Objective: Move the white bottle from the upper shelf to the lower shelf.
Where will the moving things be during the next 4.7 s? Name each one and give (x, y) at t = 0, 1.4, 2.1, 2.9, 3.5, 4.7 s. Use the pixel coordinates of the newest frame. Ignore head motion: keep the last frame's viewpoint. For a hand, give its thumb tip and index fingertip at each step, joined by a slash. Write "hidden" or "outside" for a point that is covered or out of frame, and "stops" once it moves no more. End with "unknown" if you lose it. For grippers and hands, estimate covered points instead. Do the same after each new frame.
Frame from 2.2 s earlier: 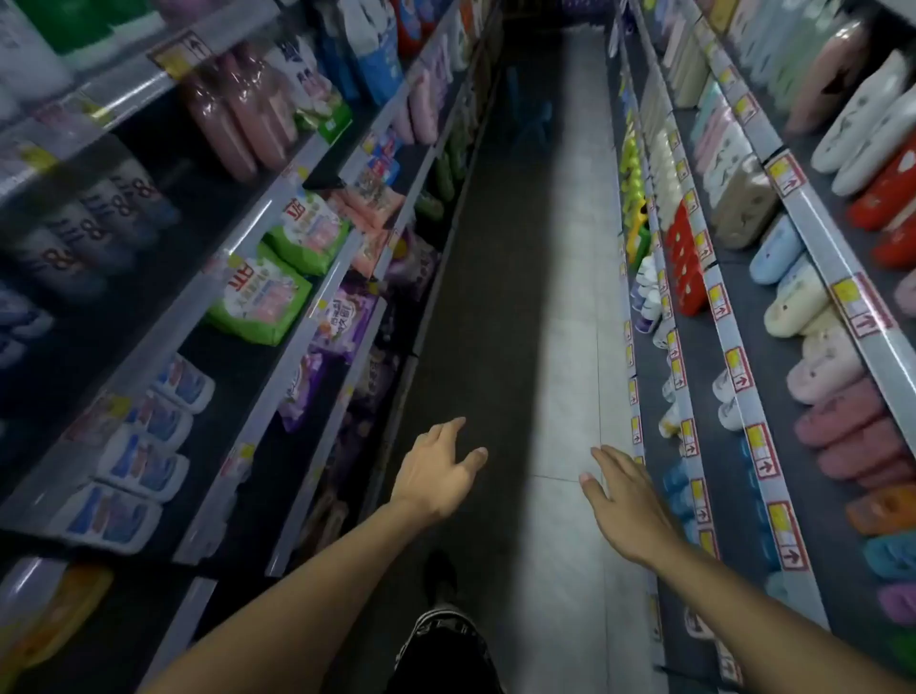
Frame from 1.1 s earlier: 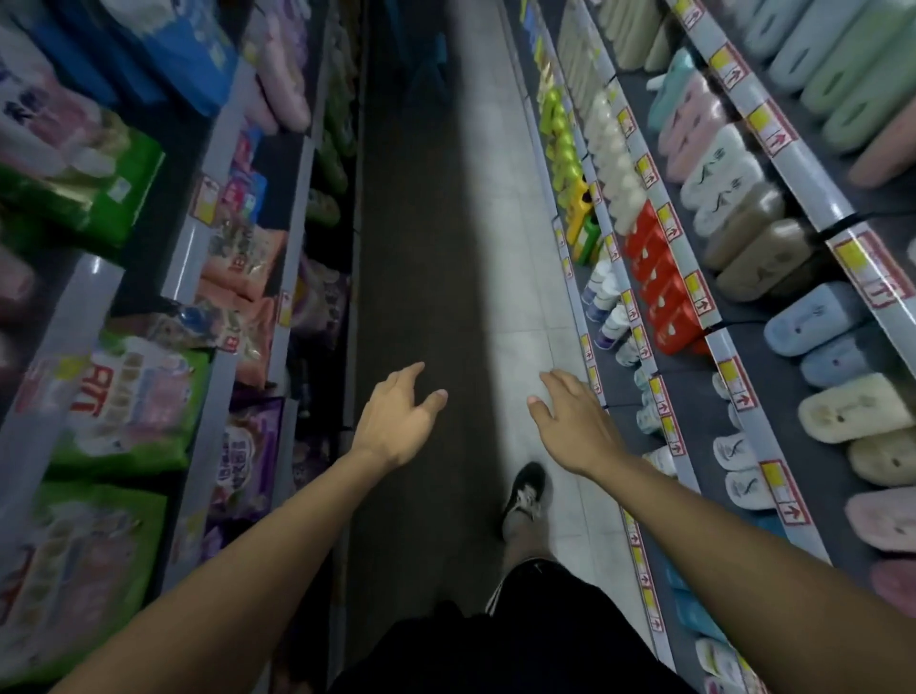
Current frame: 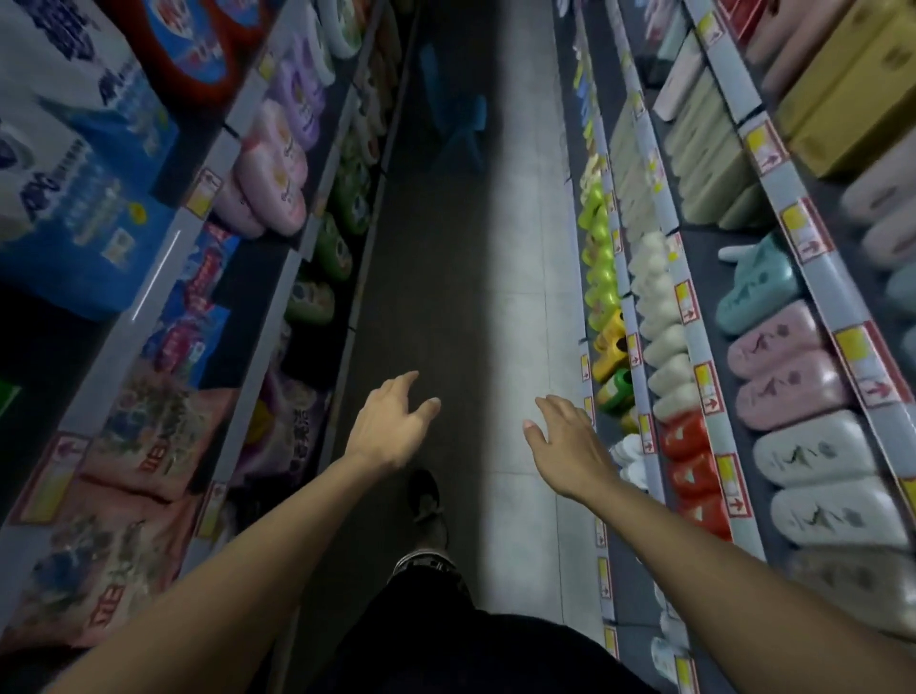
left hand: (433, 397)/(413, 370) (481, 86)/(469, 91) (465, 10)/(457, 18) outside outside outside
right hand: (530, 420)/(541, 397) (537, 118)/(542, 123) (512, 34)/(519, 42) outside/(538, 2) outside outside

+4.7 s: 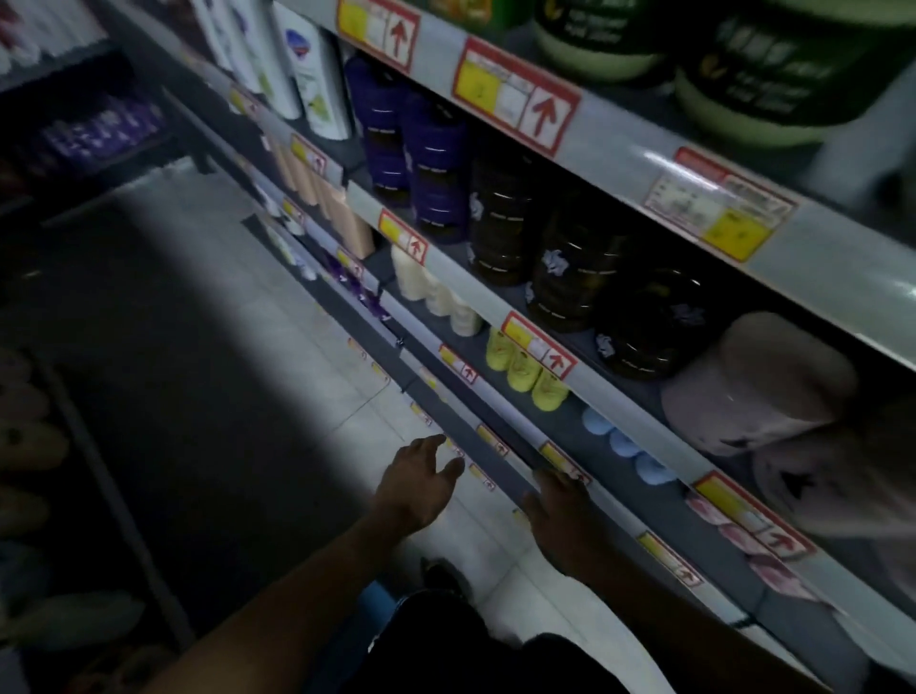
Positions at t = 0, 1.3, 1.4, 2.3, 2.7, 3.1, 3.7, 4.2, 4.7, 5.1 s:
left hand: (459, 455)/(441, 433) (430, 416)/(439, 398) (432, 418)/(442, 400) (491, 460)/(496, 451) (484, 465)/(490, 454) (468, 484)/(474, 471) (490, 499)/(498, 484) (490, 448)/(497, 427) (481, 434)/(491, 419) (441, 421)/(448, 406)
right hand: (524, 492)/(533, 479) (500, 474)/(523, 474) (502, 480)/(525, 478) (501, 475)/(515, 462) (506, 488)/(523, 476) (497, 515)/(518, 503) (520, 536)/(534, 523) (512, 470)/(529, 461) (498, 446)/(512, 437) (459, 442)/(472, 433)

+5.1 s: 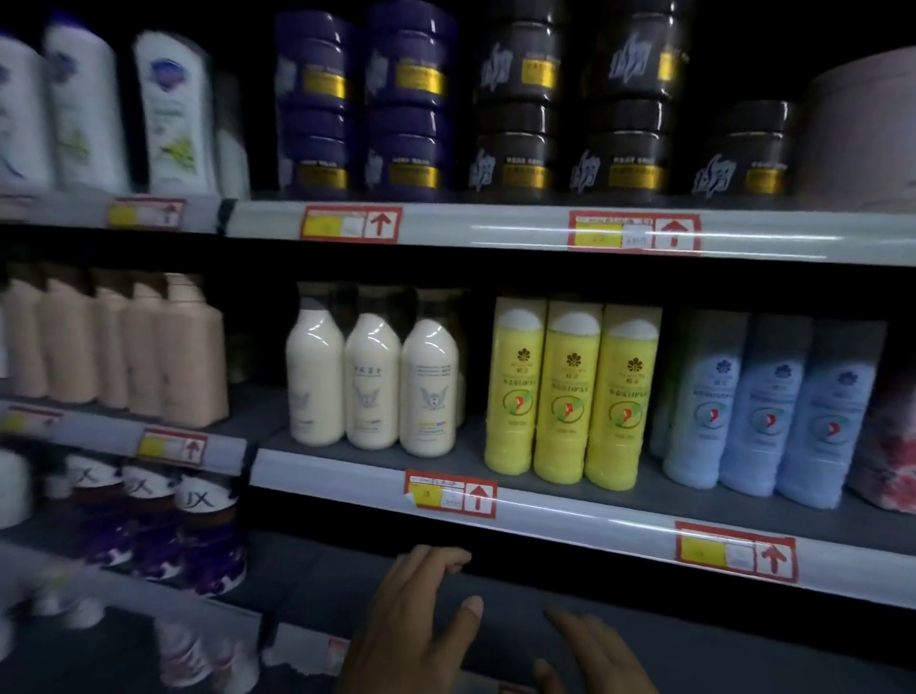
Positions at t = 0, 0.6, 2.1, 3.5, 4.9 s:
white pump bottle: (315, 373) (315, 373) (274, 375) (291, 625) (371, 535)
white pump bottle: (372, 378) (372, 378) (347, 365) (356, 637) (418, 537)
left hand: (483, 600)/(480, 558) (315, 460)/(310, 426) (311, 410)/(259, 350) (315, 637)/(297, 577) (382, 563)/(355, 539)
right hand: (533, 654)/(534, 636) (354, 470)/(372, 415) (318, 400)/(358, 329) (330, 648)/(359, 586) (392, 571)/(425, 566)

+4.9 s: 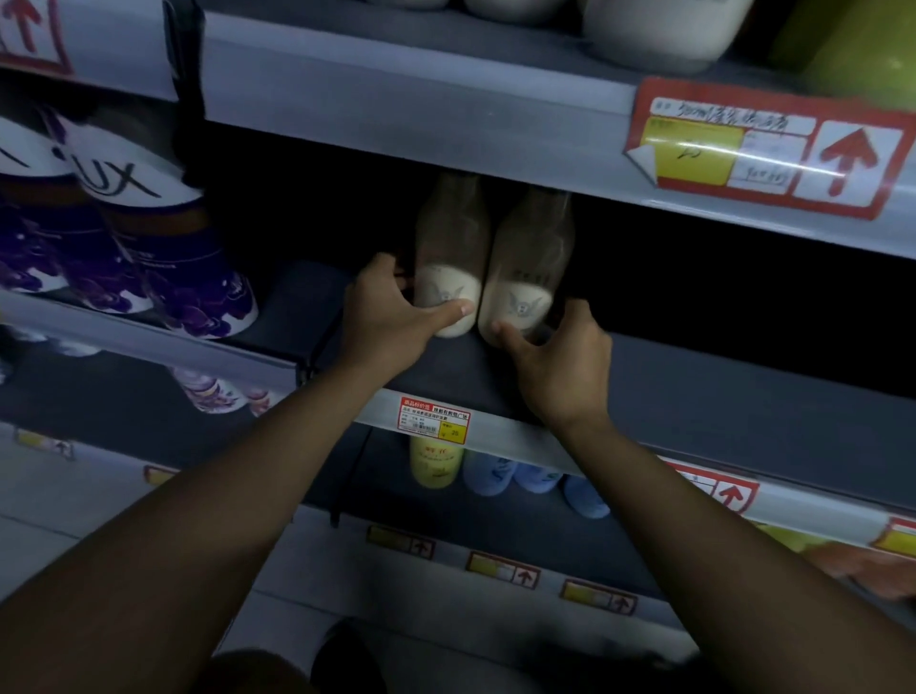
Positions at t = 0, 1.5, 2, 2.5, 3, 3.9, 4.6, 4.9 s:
white pump bottle: (449, 269) (474, 272) stops
white pump bottle: (666, 29) (666, 29) (666, 29) (666, 29) outside outside (620, 327) (576, 375)
white pump bottle: outside outside outside outside outside hidden (402, 297) (395, 365)
left hand: (471, 309)/(424, 273) (459, 206)/(459, 149) outside outside outside unknown
right hand: (490, 320)/(537, 316) (615, 228)/(671, 140) outside outside outside unknown

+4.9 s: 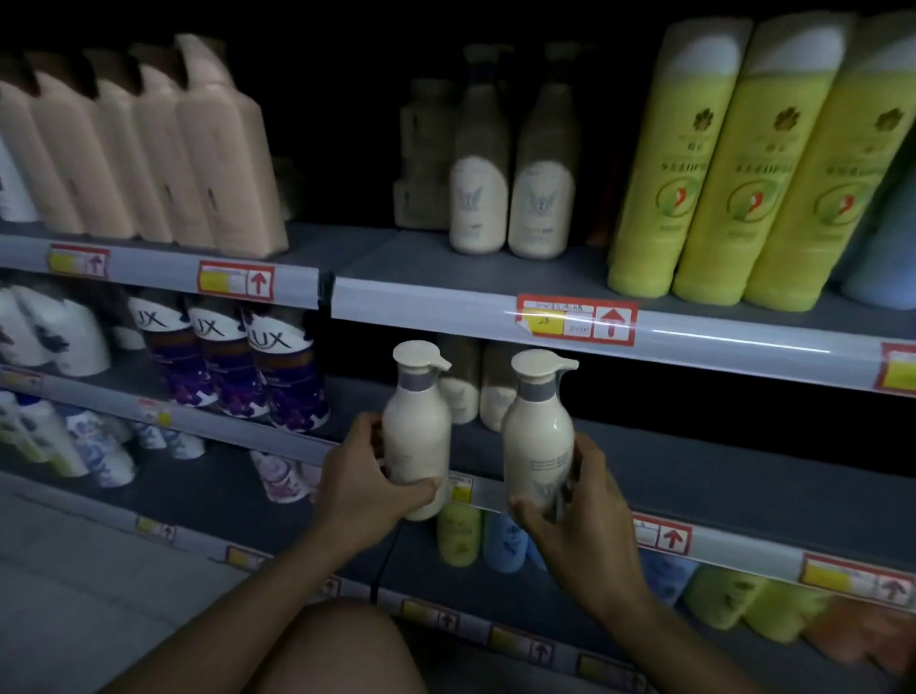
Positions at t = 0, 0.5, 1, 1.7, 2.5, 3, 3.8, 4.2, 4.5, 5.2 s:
white pump bottle: (537, 444) (543, 406) (558, 393) (557, 388) (557, 401) stops
white pump bottle: (417, 434) (442, 395) (442, 393) (436, 393) (428, 397) (432, 390) stops
white pump bottle: (479, 169) (479, 169) (479, 169) (479, 169) (479, 169) (479, 169) (479, 169) (477, 175) (476, 177) (441, 185)
white pump bottle: (544, 172) (544, 172) (544, 172) (544, 172) (544, 172) (544, 172) (544, 172) (544, 171) (544, 176) (521, 192)
left hand: (434, 483)/(397, 426) (463, 429)/(425, 389) (462, 424)/(422, 381) (455, 425)/(419, 383) (432, 439)/(401, 385) (403, 372)/(401, 345) (471, 223)/(445, 185) (513, 196)/(447, 169) (518, 192)/(448, 175) (479, 201)/(416, 139)
right hand: (514, 505)/(557, 433) (521, 445)/(565, 392) (536, 423)/(575, 418) (533, 416)/(569, 410) (561, 468)/(616, 403) (559, 397)/(584, 338) (523, 237)/(579, 164) (513, 201)/(580, 181) (516, 200)/(578, 191) (505, 236)/(552, 193)

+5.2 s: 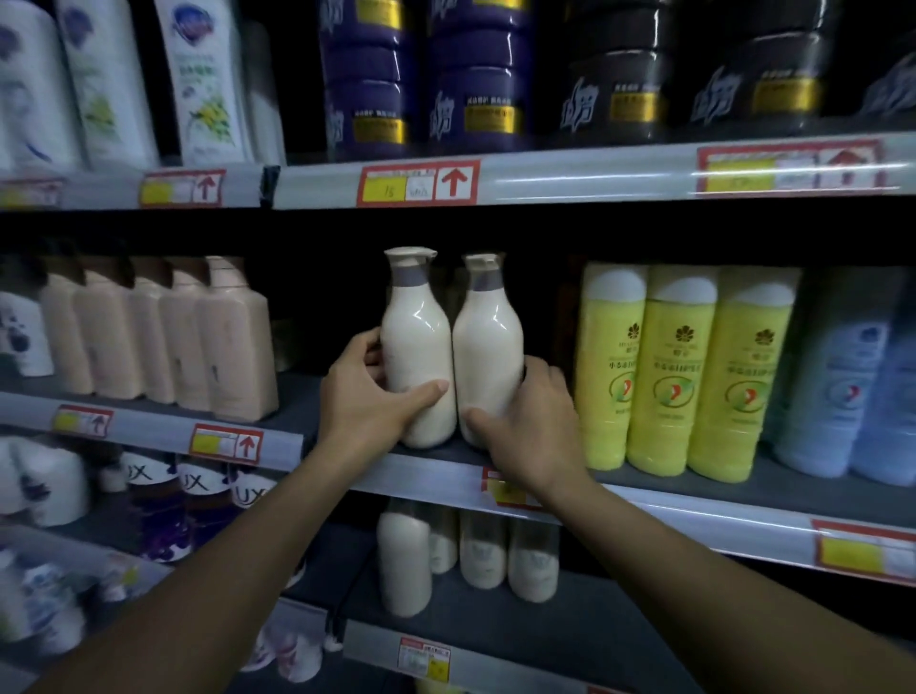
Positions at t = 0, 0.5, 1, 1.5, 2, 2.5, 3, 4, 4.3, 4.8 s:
white pump bottle: (404, 558) (404, 558) (404, 558) (404, 558) (404, 558) (404, 558) (414, 547) (423, 556) (428, 569) (428, 569)
white pump bottle: (417, 355) (399, 428) (455, 651) (481, 618) (484, 575) (490, 580) (492, 588) (485, 599) (524, 600) (524, 600)
white pump bottle: (488, 355) (518, 417) (545, 640) (539, 614) (534, 575) (533, 576) (531, 576) (525, 575) (529, 584) (529, 584)
left hand: (444, 384)/(392, 331) (437, 468)/(375, 383) (470, 679)/(423, 574) (489, 648)/(452, 573) (497, 592)/(450, 532) (492, 592)/(448, 550) (475, 585)/(415, 549) (479, 613)/(396, 526) (460, 620)/(412, 565) (571, 622)/(566, 578)
right hand: (468, 412)/(509, 371) (487, 504)/(540, 418) outside/(557, 629) (526, 686)/(548, 616) (518, 623)/(549, 558) (516, 626)/(553, 566) (515, 626)/(552, 563) (512, 635)/(551, 563) (564, 658)/(587, 600) (694, 649)/(698, 598)

